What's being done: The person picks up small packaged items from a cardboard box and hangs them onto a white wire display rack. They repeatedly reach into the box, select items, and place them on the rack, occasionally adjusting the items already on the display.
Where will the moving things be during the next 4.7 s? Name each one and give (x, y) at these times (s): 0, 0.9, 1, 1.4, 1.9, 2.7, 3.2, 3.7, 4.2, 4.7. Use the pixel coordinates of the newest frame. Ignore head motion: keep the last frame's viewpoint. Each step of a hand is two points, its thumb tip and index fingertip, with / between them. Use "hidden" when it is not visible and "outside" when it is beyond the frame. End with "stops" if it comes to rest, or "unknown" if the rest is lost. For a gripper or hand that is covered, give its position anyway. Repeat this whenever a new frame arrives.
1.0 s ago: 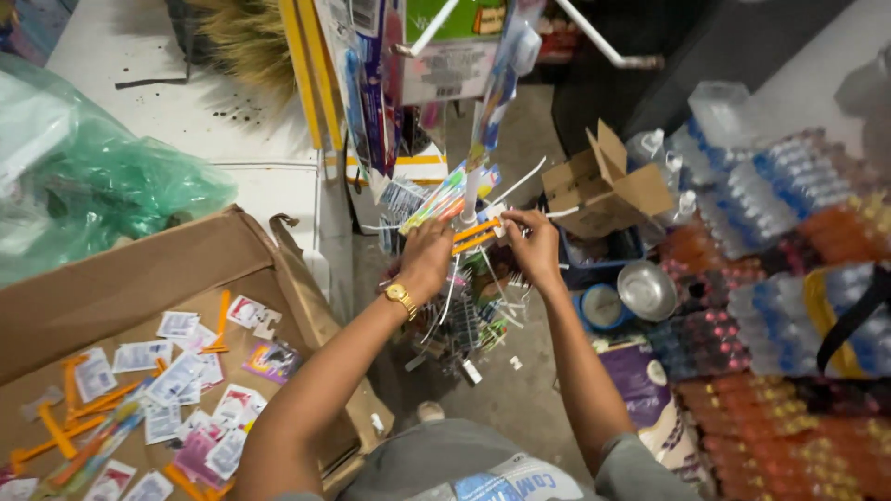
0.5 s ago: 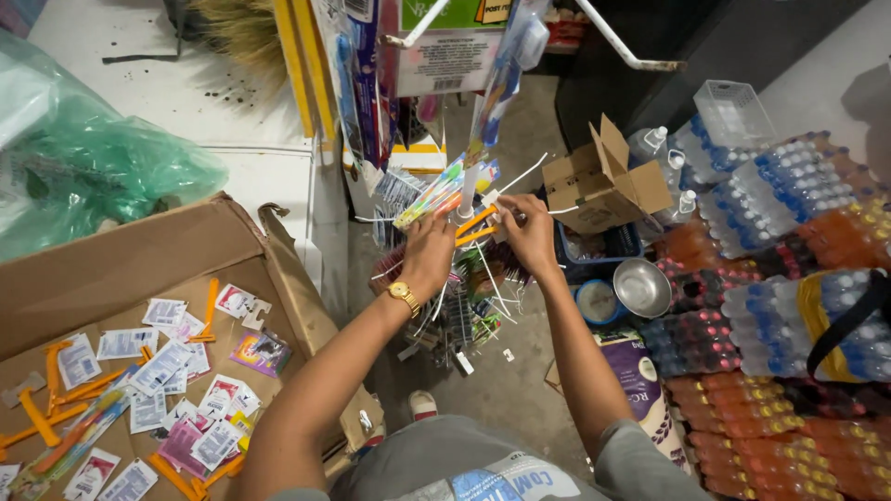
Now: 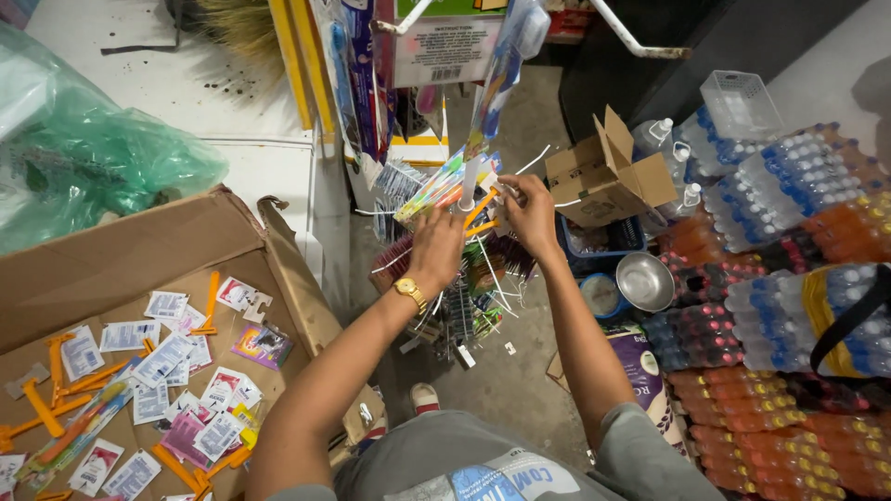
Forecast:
orange disposable razor: (482, 207) (487, 205) (484, 206) (480, 217) (475, 231) stops
orange disposable razor: (212, 295) (212, 295) (212, 295) (212, 295) (196, 316) (170, 349) (132, 365) (82, 385) stops
left hand: (463, 231)/(461, 215) (473, 231)/(471, 217) (470, 231)/(469, 217) (385, 246)/(384, 233) (68, 397)/(72, 392) (94, 422)/(102, 418) (100, 412)/(106, 399) (80, 403)/(79, 393) (79, 403)/(81, 396) (87, 398)/(90, 387)
right hand: (507, 196)/(503, 179) (507, 193)/(503, 184) (510, 190)/(505, 182) (438, 255)/(419, 248) (120, 395)/(113, 394) (171, 384)/(169, 366) (129, 393)/(129, 383) (76, 373)/(70, 360) (62, 378)/(59, 368) (63, 375)/(53, 360)

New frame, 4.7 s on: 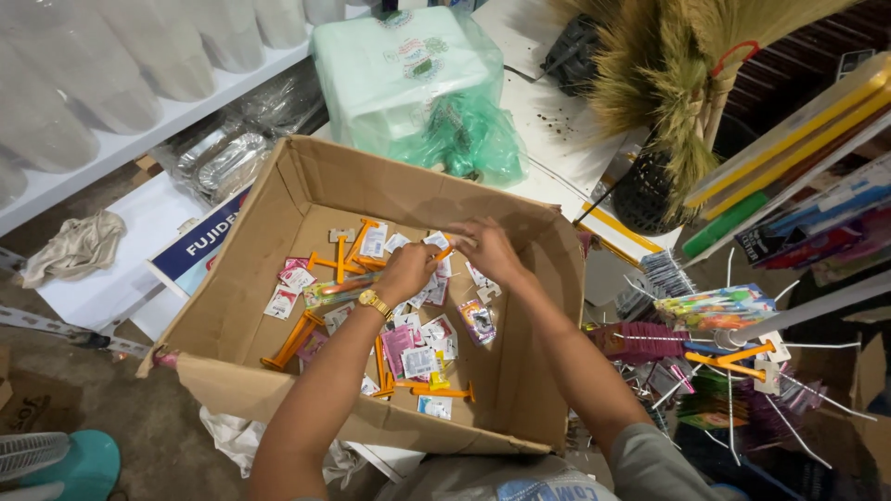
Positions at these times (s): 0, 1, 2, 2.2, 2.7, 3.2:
orange disposable razor: (443, 253) (449, 252) (575, 254) (676, 302) (789, 375) (777, 356)
left hand: (440, 263)/(440, 257) (444, 261)/(448, 249) (560, 267)/(562, 248) (659, 311)/(667, 294) (782, 389)/(780, 375) (777, 371)/(775, 359)
right hand: (452, 241)/(452, 228) (459, 237)/(456, 229) (598, 246)/(601, 235) (728, 305)/(726, 289) (839, 385)/(832, 382) (825, 355)/(820, 353)

